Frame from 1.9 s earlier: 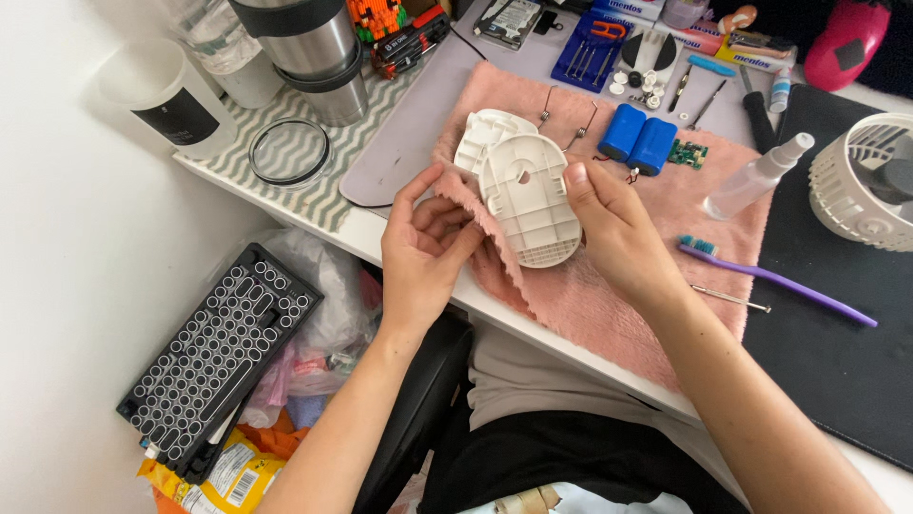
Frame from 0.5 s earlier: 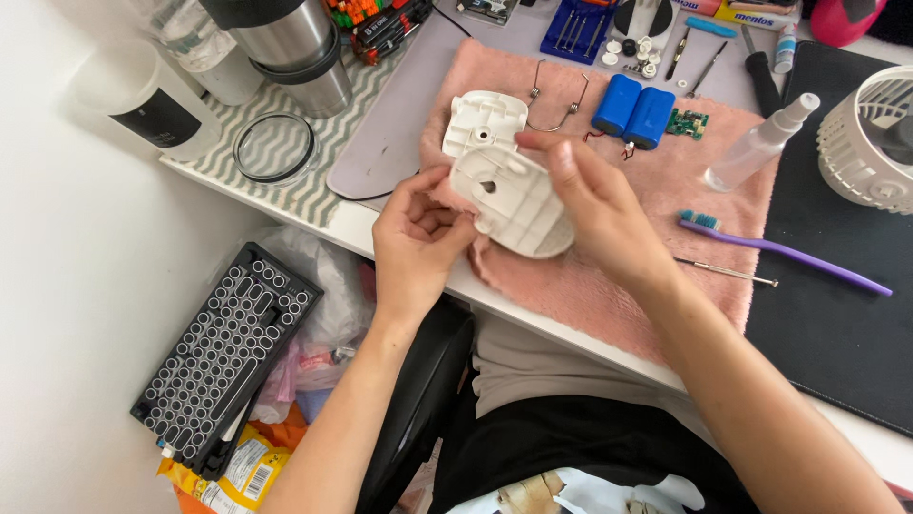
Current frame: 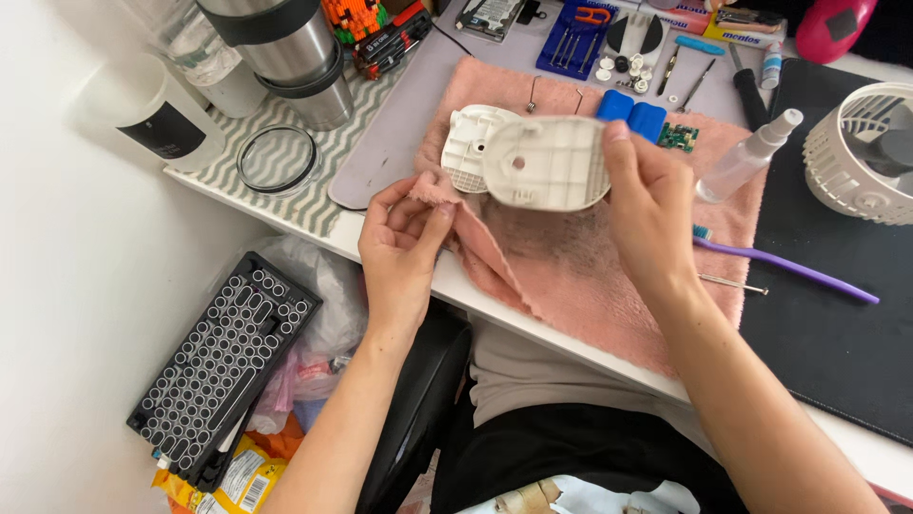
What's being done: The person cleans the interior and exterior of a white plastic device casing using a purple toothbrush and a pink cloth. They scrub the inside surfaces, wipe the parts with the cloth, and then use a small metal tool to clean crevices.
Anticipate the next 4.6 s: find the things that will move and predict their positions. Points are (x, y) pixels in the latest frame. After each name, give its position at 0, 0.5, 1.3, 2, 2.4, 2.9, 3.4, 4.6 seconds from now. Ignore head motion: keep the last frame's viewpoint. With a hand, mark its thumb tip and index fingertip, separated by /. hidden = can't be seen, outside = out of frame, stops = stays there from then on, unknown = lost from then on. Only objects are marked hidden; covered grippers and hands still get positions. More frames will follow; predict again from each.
white oval plastic base plate with keyhole: (548, 164) (474, 178) (507, 200) (534, 191) (562, 193) (548, 209) (549, 216) (500, 246)
pink cloth: (588, 228) (602, 205) (606, 202) (600, 231) (588, 236) (596, 235) (600, 233) (608, 207)
left hand: (449, 209)/(420, 179) (474, 215)/(437, 179) (488, 207)/(447, 178) (459, 210)/(428, 175) (447, 216)/(425, 175) (449, 215)/(427, 179) (449, 218)/(423, 212) (482, 229)/(411, 178)
right hand: (614, 127)/(584, 131) (490, 193)/(479, 195) (532, 196)/(515, 212) (586, 151)/(549, 198) (636, 129)/(593, 172) (612, 141)/(563, 183) (609, 150)/(568, 187) (442, 168)/(462, 187)

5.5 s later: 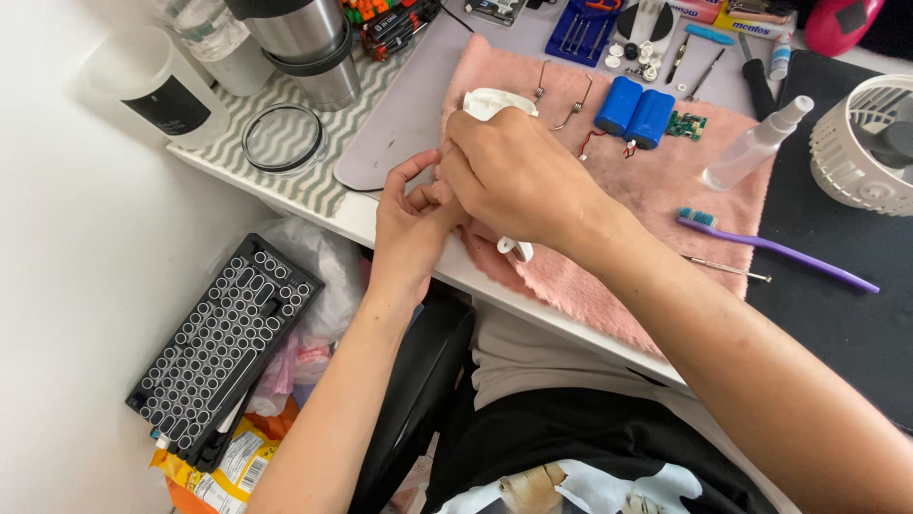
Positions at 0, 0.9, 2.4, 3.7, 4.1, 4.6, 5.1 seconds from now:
white oval plastic base plate with keyhole: (516, 246) (530, 186) (536, 177) (522, 196) (524, 196) (534, 165) (532, 165)
pink cloth: (611, 188) (604, 211) (601, 212) (633, 207) (637, 202) (594, 208) (597, 202)
left hand: (470, 193)/(438, 161) (474, 223)/(441, 144) (458, 207)/(441, 158) (486, 232)/(465, 156) (482, 234)/(456, 154) (456, 196)/(440, 171) (467, 203)/(453, 175)
right hand: (454, 147)/(470, 169) (527, 100)/(517, 126) (575, 104)/(538, 119) (535, 126)/(505, 130) (546, 124)/(520, 129) (609, 99)/(569, 103) (605, 104)/(573, 102)

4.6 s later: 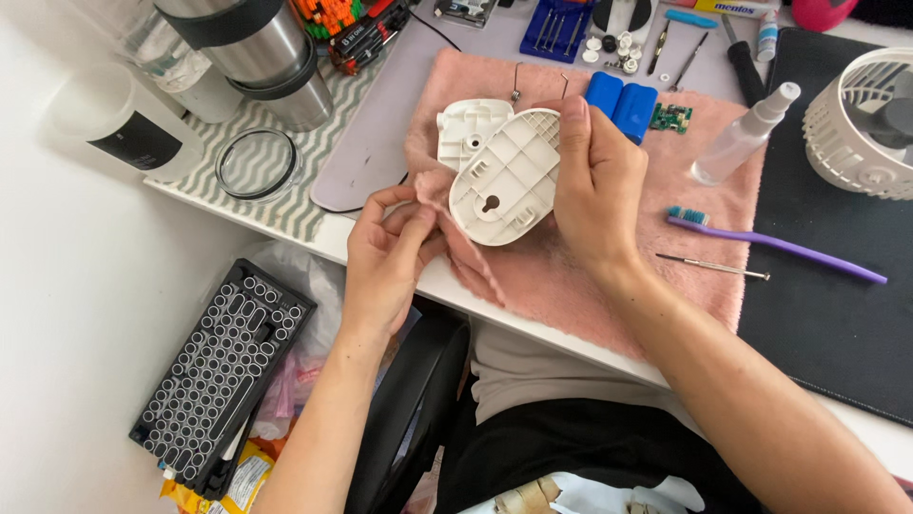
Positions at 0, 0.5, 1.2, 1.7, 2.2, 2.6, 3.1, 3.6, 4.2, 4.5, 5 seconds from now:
white oval plastic base plate with keyhole: (508, 177) (507, 176) (505, 186) (498, 196) (497, 196) (498, 193) (493, 187) (497, 183) (510, 165) (494, 177) (485, 177)
pink cloth: (578, 214) (579, 208) (588, 208) (595, 202) (607, 202) (611, 204) (597, 201) (598, 203) (582, 205) (586, 202) (592, 202)
left hand: (433, 213)/(416, 187) (444, 219)/(428, 191) (473, 217)/(447, 204) (466, 222)/(468, 225) (461, 218)/(457, 217) (459, 228)/(448, 205) (463, 228)/(446, 203) (450, 218)/(461, 217) (428, 231)/(442, 217) (459, 232)/(429, 207) (454, 225)/(439, 208)
right hand: (579, 104)/(539, 110) (576, 109)/(544, 108) (563, 117)/(517, 115) (523, 142)/(494, 130) (507, 149)/(482, 133) (536, 136)/(506, 126) (549, 122)/(513, 114) (554, 120)/(521, 115) (586, 104)/(552, 115) (559, 122)/(529, 120) (557, 134)/(512, 121)

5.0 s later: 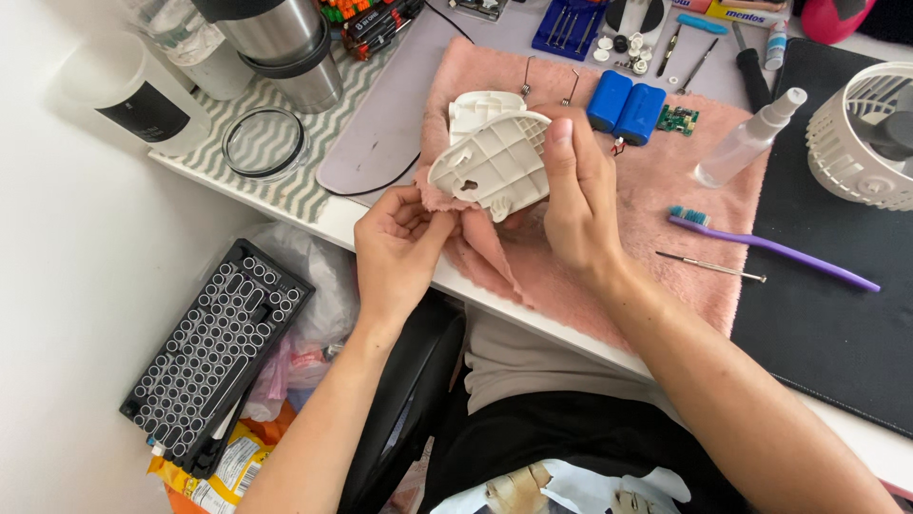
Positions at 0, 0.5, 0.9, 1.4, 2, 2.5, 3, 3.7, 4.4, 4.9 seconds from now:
white oval plastic base plate with keyhole: (494, 164) (489, 164) (492, 171) (484, 176) (491, 163) (481, 160) (467, 165) (461, 167) (515, 143) (519, 153)
pink cloth: (596, 197) (598, 194) (603, 192) (605, 196) (598, 202) (599, 201) (603, 198) (603, 202) (586, 205) (579, 209)
left hand: (459, 213)/(444, 195) (460, 215)/(443, 184) (475, 224)/(452, 204) (464, 221)/(451, 195) (440, 211)/(439, 186) (461, 217)/(434, 177) (454, 212)/(433, 181) (436, 205)/(448, 202) (404, 207)/(420, 193) (412, 203)/(401, 191)
right hand: (567, 125)/(523, 110) (557, 127)/(514, 118) (550, 122)/(510, 110) (533, 131)/(495, 107) (559, 118)/(524, 104) (561, 123)/(528, 106) (545, 136)/(507, 129) (533, 140)/(493, 142) (593, 106)/(551, 105) (589, 110)/(553, 112)

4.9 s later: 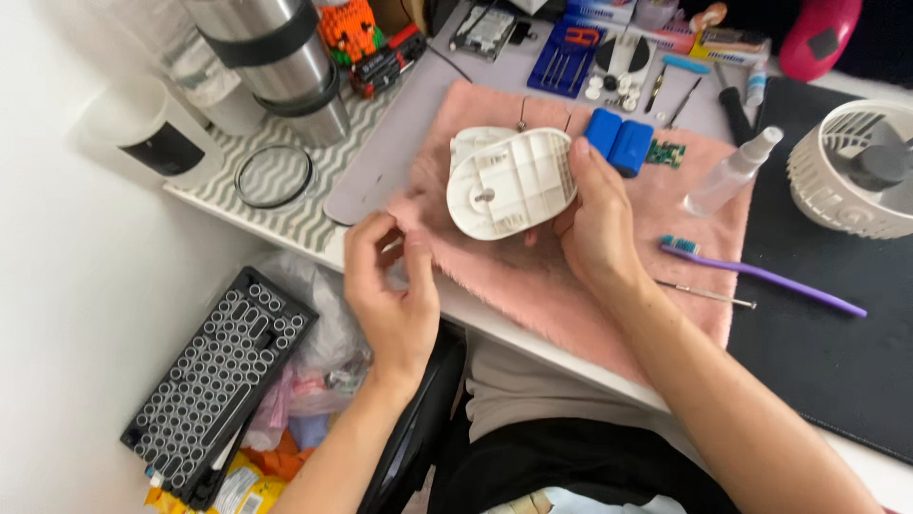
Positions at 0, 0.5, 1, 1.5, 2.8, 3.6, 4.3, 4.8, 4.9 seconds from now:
white oval plastic base plate with keyhole: (514, 183) (514, 185) (517, 184) (508, 193) (475, 202) (474, 205) (491, 214) (559, 198) (559, 204)
left hand: (413, 231)/(403, 220) (405, 224)/(375, 200) (380, 220)/(359, 204) (408, 207)/(391, 215) (467, 263)/(426, 175) (469, 262)/(443, 179) (458, 259)/(474, 202) (497, 272)/(519, 260) (509, 273)/(523, 261)
right hand: (577, 143)/(544, 145) (578, 145)/(542, 149) (581, 143)/(546, 144) (568, 146)/(539, 158) (541, 161)/(483, 203) (530, 168)/(502, 219) (553, 151)/(475, 189) (660, 126)/(523, 114) (650, 120)/(512, 120)

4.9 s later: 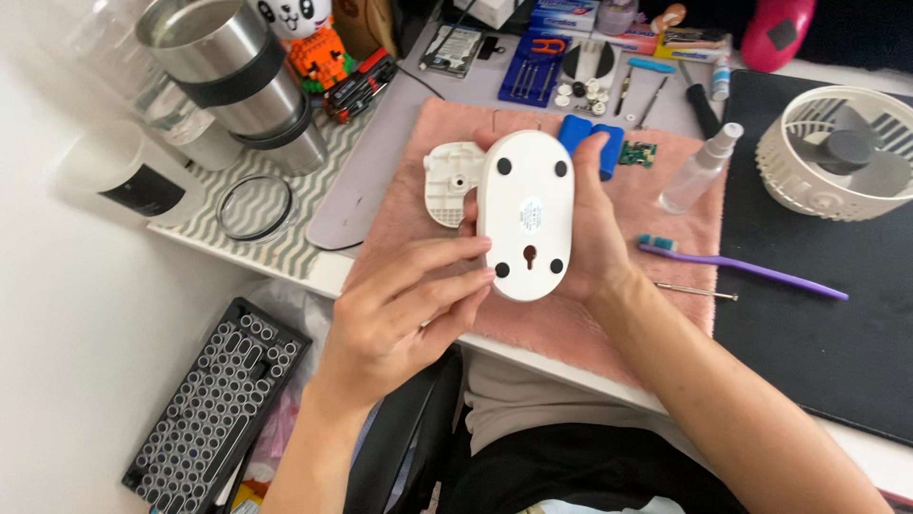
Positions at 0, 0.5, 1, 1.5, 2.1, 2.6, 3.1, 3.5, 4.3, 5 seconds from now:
white oval plastic base plate with keyhole: (526, 216) (489, 225) (405, 227) (440, 275) (471, 317) (467, 323) (499, 271) (529, 297) (534, 303) (530, 307)
purple toothbrush: (743, 266) (743, 266) (743, 266) (743, 266) (743, 266) (743, 266) (746, 264) (692, 269) (640, 244) (640, 251)
left hand: (481, 288)/(492, 276) (536, 294)/(456, 193) (350, 252)/(422, 202) (375, 304)/(447, 225) (421, 372)/(484, 243) (408, 379)/(483, 267) (448, 231)/(512, 197) (488, 251)/(538, 219) (495, 259)/(553, 235) (492, 262)/(548, 236)
right hand: (609, 128)/(477, 138) (566, 146)/(466, 137) (503, 183)/(481, 185) (500, 189)/(483, 184) (500, 186)/(484, 184) (502, 181)/(488, 181) (715, 272)/(709, 255) (688, 272)/(674, 262) (605, 246)/(597, 246) (616, 259)/(605, 256)

